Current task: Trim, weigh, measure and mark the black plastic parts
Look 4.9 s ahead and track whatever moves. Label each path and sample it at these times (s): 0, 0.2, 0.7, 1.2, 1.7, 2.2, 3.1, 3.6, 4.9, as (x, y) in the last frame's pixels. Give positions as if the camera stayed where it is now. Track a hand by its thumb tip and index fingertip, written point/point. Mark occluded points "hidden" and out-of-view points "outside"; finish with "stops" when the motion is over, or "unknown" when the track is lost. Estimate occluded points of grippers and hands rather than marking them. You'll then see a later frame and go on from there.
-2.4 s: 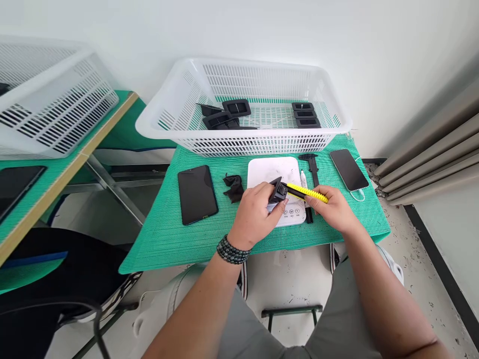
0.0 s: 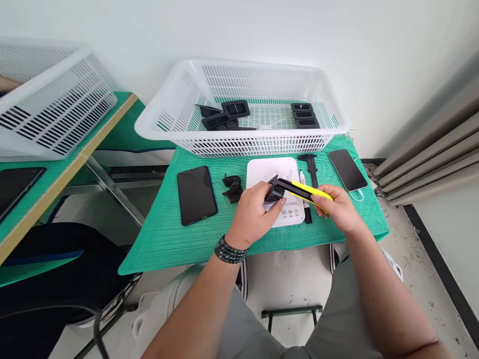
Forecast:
yellow and black utility knife: (305, 191) (307, 186) (306, 194) (308, 185) (310, 184) (311, 179) (307, 185) stops
right hand: (310, 195)/(318, 205) (312, 191)/(322, 203) (310, 198)/(320, 209) (315, 191)/(323, 201) (315, 188)/(326, 199) (315, 184)/(324, 196) (312, 187)/(322, 199) stops

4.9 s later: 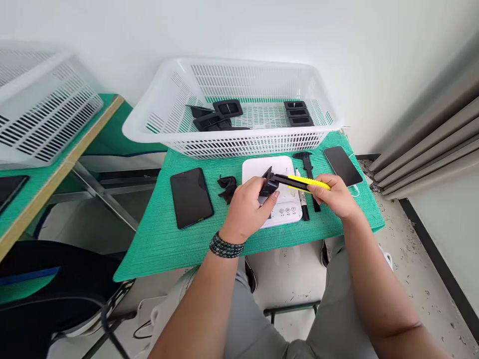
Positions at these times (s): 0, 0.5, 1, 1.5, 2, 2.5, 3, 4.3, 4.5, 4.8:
black plastic part: (269, 183) (269, 182) (245, 175) (246, 169) (289, 185) (279, 183) (263, 175) (250, 173) (260, 173) (265, 174)
yellow and black utility knife: (302, 182) (303, 179) (303, 175) (296, 185) (294, 184) (295, 188) (291, 184) (302, 180) (300, 180) (297, 181)
left hand: (276, 191)/(268, 194) (275, 191)/(267, 196) (260, 183)/(251, 174) (246, 175)/(247, 176) (296, 196)/(283, 176) (283, 185)/(274, 176) (261, 181)/(251, 183) (246, 176)/(237, 174) (257, 175)/(250, 167) (265, 176)/(263, 173)
right hand: (307, 187)/(317, 197) (307, 182)/(319, 195) (307, 182)/(316, 191) (304, 186)/(309, 197) (302, 184)/(296, 196) (302, 188)/(295, 197) (298, 186)/(296, 194) (308, 181)/(307, 189) (305, 182)/(304, 187) (301, 183)/(301, 189)

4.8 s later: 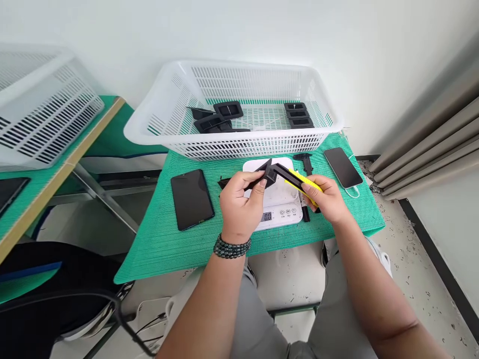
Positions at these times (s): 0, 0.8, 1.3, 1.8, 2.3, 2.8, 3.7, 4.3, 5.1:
black plastic part: (265, 176) (270, 183) (283, 178) (271, 177) (276, 174) (272, 177) (267, 195) (271, 181) (280, 190)
yellow and black utility knife: (297, 182) (302, 177) (305, 174) (293, 183) (295, 180) (302, 181) (309, 173) (304, 179) (287, 184)
left hand: (266, 178)/(264, 174) (268, 180)/(266, 178) (285, 196)/(282, 171) (269, 182)/(250, 156) (280, 190)/(268, 161) (271, 190)/(260, 165) (270, 191)/(255, 174) (265, 187)/(262, 169) (281, 189)/(269, 177)
right hand: (302, 185)/(301, 190) (303, 178)/(307, 189) (303, 180)/(303, 182) (296, 185)/(301, 200) (299, 181)/(302, 196) (304, 179)/(308, 195) (310, 171)/(317, 189) (305, 179)/(314, 196) (293, 189)/(289, 186)

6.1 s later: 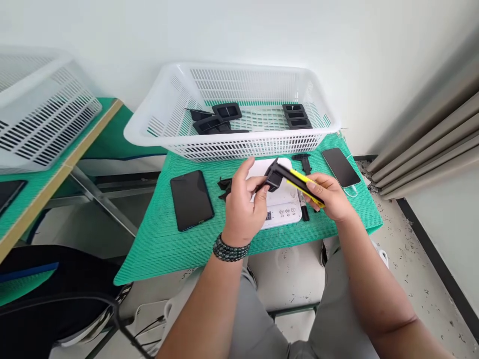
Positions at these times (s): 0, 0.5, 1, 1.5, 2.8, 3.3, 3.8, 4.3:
black plastic part: (272, 177) (275, 177) (286, 181) (266, 180) (277, 179) (270, 175) (278, 179) (279, 179)
yellow and black utility knife: (299, 183) (308, 175) (305, 173) (296, 178) (297, 176) (304, 180) (304, 185) (311, 176)
left hand: (265, 186)/(252, 160) (266, 190)/(255, 161) (277, 193)/(260, 162) (267, 186)/(254, 164) (291, 196)/(253, 153) (276, 188)/(239, 152) (276, 196)/(260, 160) (275, 197)/(266, 162)
right hand: (305, 180)/(302, 186) (311, 174)/(311, 181) (306, 178)/(305, 177) (305, 179)/(299, 182) (299, 184)/(295, 179) (313, 182)/(306, 181) (311, 180)/(312, 189) (313, 175)/(317, 186)

